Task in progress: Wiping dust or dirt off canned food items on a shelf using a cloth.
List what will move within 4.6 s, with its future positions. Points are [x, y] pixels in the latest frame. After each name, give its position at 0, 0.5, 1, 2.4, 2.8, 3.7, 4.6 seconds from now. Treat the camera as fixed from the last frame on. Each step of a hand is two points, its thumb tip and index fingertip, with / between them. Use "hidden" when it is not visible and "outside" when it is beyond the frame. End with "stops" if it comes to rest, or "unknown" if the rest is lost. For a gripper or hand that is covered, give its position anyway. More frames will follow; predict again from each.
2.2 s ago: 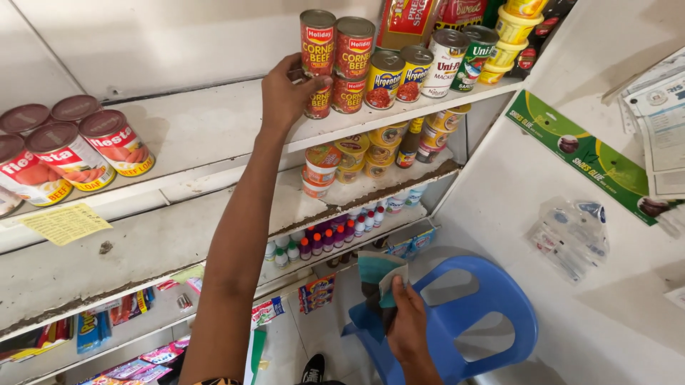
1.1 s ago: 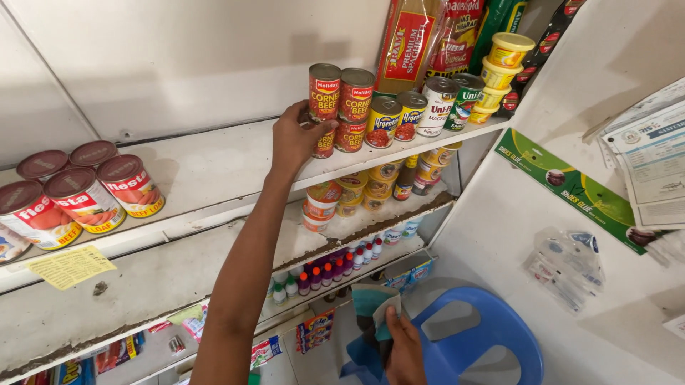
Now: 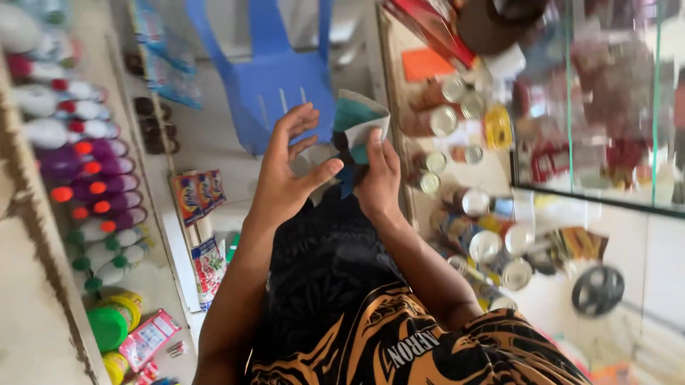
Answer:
blue, teal and gray cloth: [356, 134] [440, 173] [478, 195] [402, 218] [395, 217] [400, 192] [449, 215]
large can with orange-yellow label: [437, 121] [437, 121] [426, 124] [374, 211] [369, 198] [359, 186] [403, 185]
left hand: [343, 165]/[310, 107] [433, 162]/[423, 140] [438, 142]/[421, 109] [369, 231]/[385, 198] [367, 212]/[381, 179] [355, 203]/[375, 160] [398, 228]/[421, 168]
right hand: [379, 130]/[358, 134] [461, 176]/[441, 174] [500, 200]/[479, 192] [395, 236]/[414, 209] [384, 233]/[417, 199] [396, 205]/[420, 153] [452, 246]/[481, 180]

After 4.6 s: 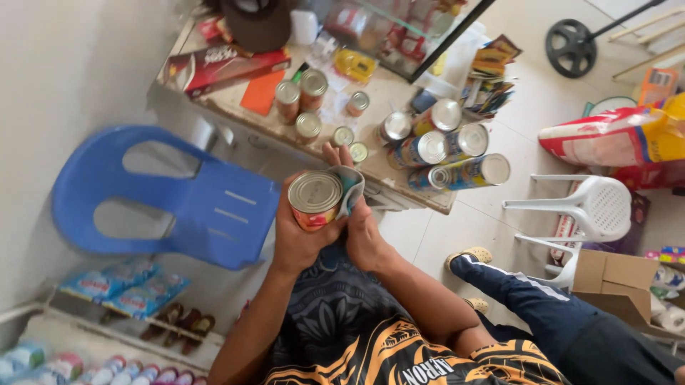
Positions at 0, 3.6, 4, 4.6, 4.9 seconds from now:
blue, teal and gray cloth: [349, 190] [336, 168] [340, 160] [351, 157] [369, 153]
large can with orange-yellow label: [315, 199] [307, 152] [310, 151] [321, 145] [341, 139]
left hand: [346, 224]/[313, 174] [317, 169]/[312, 138] [322, 162]/[314, 143] [332, 157]/[328, 139] [351, 152]/[348, 128]
right hand: [367, 210]/[344, 143] [618, 11]/outside outside outside outside

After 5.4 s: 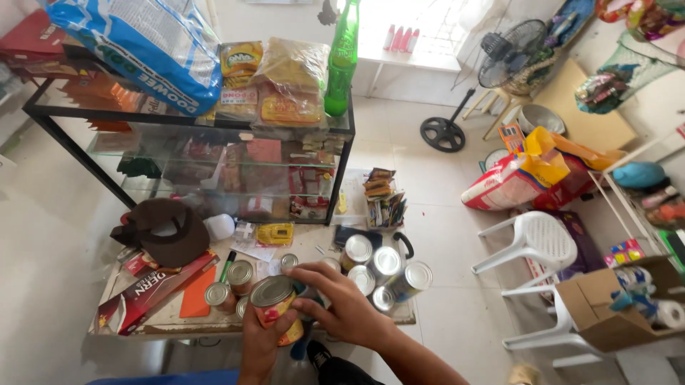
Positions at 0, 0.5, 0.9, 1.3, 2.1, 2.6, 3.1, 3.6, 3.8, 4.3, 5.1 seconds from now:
blue, teal and gray cloth: [304, 326] [334, 343] [332, 361] outside outside outside outside outside outside outside outside
large can with orange-yellow label: [277, 307] [297, 356] [294, 358] [285, 359] [287, 381] outside outside outside outside outside outside
left hand: [291, 314]/[278, 288] [328, 369]/[286, 319] [328, 381]/[289, 328] [312, 377]/[284, 331] outside/[314, 358] outside/[304, 368] outside/[290, 376] outside/[319, 358] outside/[332, 361] outside/[315, 351] outside/[359, 379]
right hand: [296, 301]/[286, 271] [338, 358]/[325, 319] [332, 376]/[319, 330] outside/[317, 365] [331, 380]/[309, 370] outside/[322, 361] outside/[319, 358] outside/[359, 378] outside/[370, 369] outside/[355, 368] outside/[382, 352]

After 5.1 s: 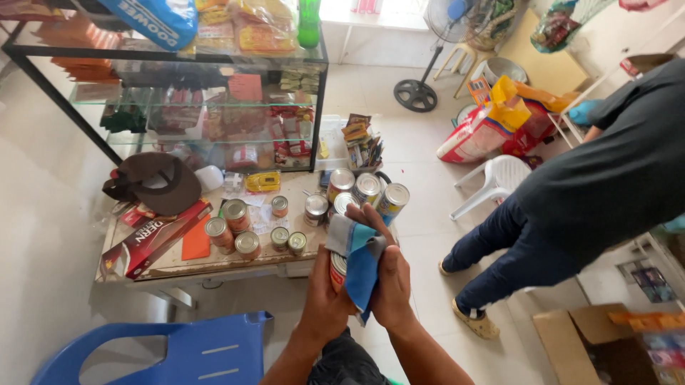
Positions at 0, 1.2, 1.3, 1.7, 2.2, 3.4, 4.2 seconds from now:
blue, teal and gray cloth: [359, 260] [360, 283] [376, 278] [356, 284] [301, 296] [367, 272] [338, 275]
large can with orange-yellow label: [338, 273] [361, 253] [369, 261] [339, 259] [301, 265] [343, 271] [323, 252]
left hand: [357, 268]/[350, 242] [369, 266]/[361, 233] [379, 274]/[369, 239] [350, 276]/[339, 235] [315, 279]/[292, 243] [360, 277]/[349, 241] [325, 267]/[319, 230]
right hand: [393, 249]/[365, 204] [374, 287]/[398, 244] [396, 286]/[401, 242] [363, 297]/[371, 253] [324, 293]/[327, 239] [388, 281]/[376, 230] [358, 275]/[351, 225]

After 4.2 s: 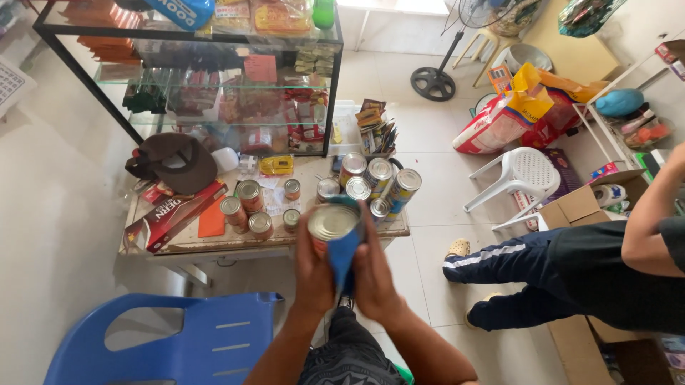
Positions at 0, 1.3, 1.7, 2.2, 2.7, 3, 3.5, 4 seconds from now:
blue, teal and gray cloth: [345, 248] [352, 248] [359, 252] [356, 255] [358, 266] [342, 277] [344, 287] [366, 281]
large can with orange-yellow label: [332, 228] [333, 241] [338, 253] [342, 252] [351, 253] [335, 241] [343, 242] [353, 248]
left hand: [332, 240]/[328, 207] [341, 247]/[340, 213] [345, 258]/[339, 226] [347, 256]/[345, 224] [358, 259]/[353, 226] [340, 252]/[336, 217] [348, 258]/[341, 216] [351, 259]/[358, 218]
right hand: [365, 248]/[359, 201] [368, 247]/[371, 192] [366, 244]/[355, 199] [376, 245]/[367, 196] [384, 253]/[377, 203] [361, 262]/[364, 210] [360, 278]/[374, 217] [389, 267]/[383, 211]

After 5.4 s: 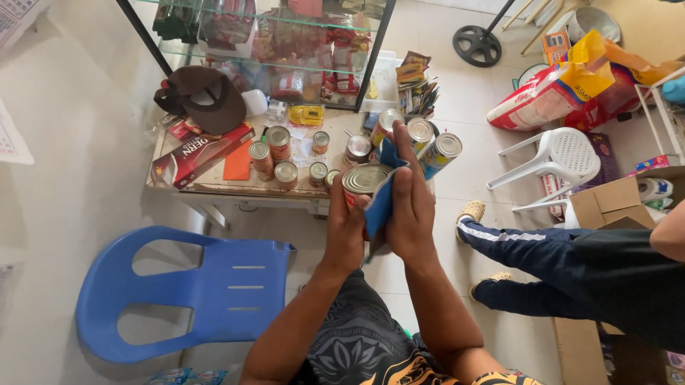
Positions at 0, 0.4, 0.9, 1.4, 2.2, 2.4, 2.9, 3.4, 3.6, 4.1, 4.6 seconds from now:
blue, teal and gray cloth: [382, 198] [369, 217] [348, 220] [359, 169] [363, 157] [366, 170] [343, 188] [329, 178] [338, 179] [368, 133] [450, 73]
large can with orange-yellow label: [362, 186] [367, 197] [346, 188] [344, 179] [347, 174] [350, 188] [325, 206] [308, 199] [323, 198] [343, 142] [424, 79]
left hand: [369, 192]/[365, 170] [360, 208]/[375, 193] [343, 191]/[343, 161] [341, 172]/[347, 148] [384, 194]/[347, 135] [390, 206]/[350, 150] [347, 206]/[324, 175] [325, 197]/[306, 170] [343, 198]/[326, 171] [354, 137]/[337, 115] [441, 74]/[422, 59]
right hand: [399, 174]/[399, 127] [387, 189]/[394, 145] [345, 212]/[381, 161] [384, 150]/[370, 115] [377, 131]/[369, 107] [380, 149]/[375, 124] [352, 213]/[358, 177] [337, 222]/[343, 183] [351, 200]/[348, 166] [370, 160]/[360, 136] [440, 98]/[436, 83]

